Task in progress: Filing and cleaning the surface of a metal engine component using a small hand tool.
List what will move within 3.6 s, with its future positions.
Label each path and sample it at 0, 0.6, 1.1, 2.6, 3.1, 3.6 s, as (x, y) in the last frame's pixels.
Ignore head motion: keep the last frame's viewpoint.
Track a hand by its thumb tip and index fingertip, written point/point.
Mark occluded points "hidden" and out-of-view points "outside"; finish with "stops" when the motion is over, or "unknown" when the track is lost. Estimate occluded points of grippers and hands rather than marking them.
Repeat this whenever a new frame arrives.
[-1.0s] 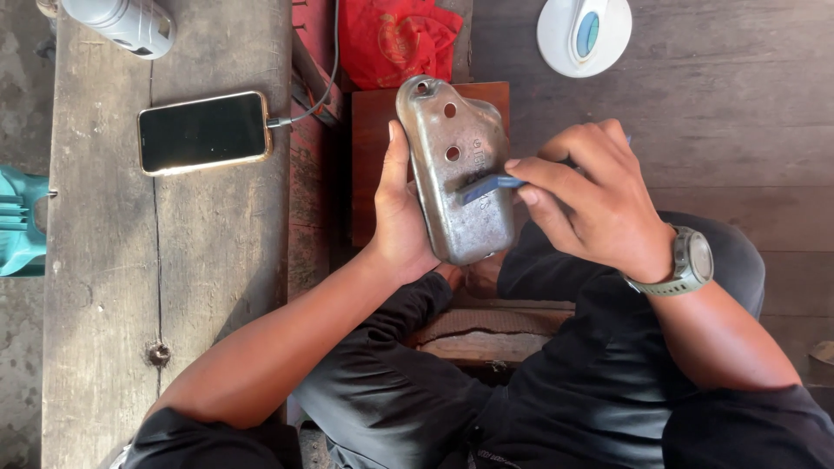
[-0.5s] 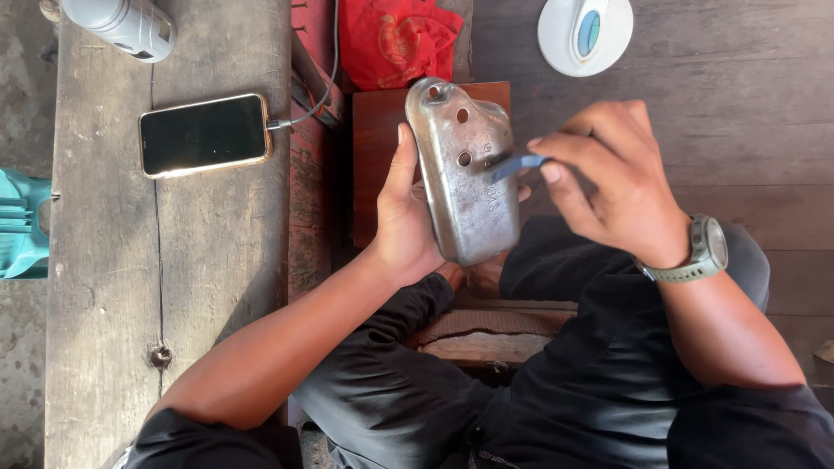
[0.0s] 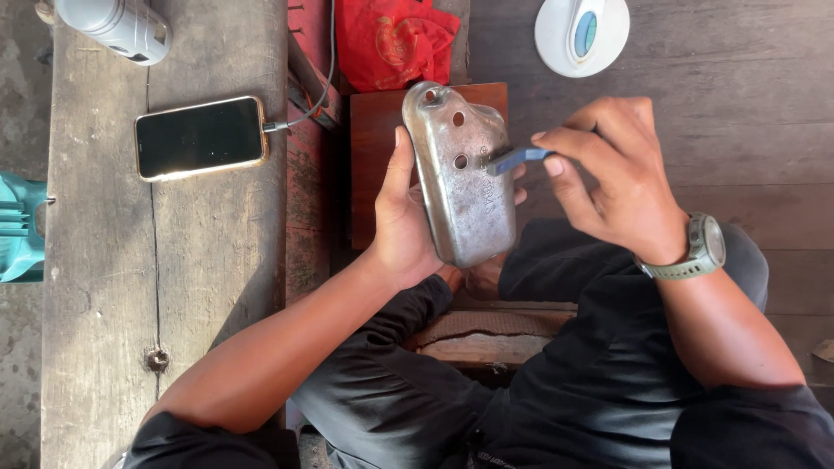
silver metal engine cover: (461, 175) (460, 179) (460, 176) (450, 76) (449, 60) (457, 73)
small blue-handled brush: (524, 156) (516, 170) (522, 158) (504, 53) (513, 33) (541, 36)
left hand: (394, 132)/(483, 121) (395, 134)/(483, 120) (394, 132)/(486, 122) (377, 32)/(468, 6) (362, 9)/outside (377, 18)/outside
right hand: (543, 158)/(534, 146) (534, 169)/(528, 155) (541, 161)/(532, 147) (544, 54)/(514, 38) (553, 33)/(525, 16) (565, 41)/(553, 17)

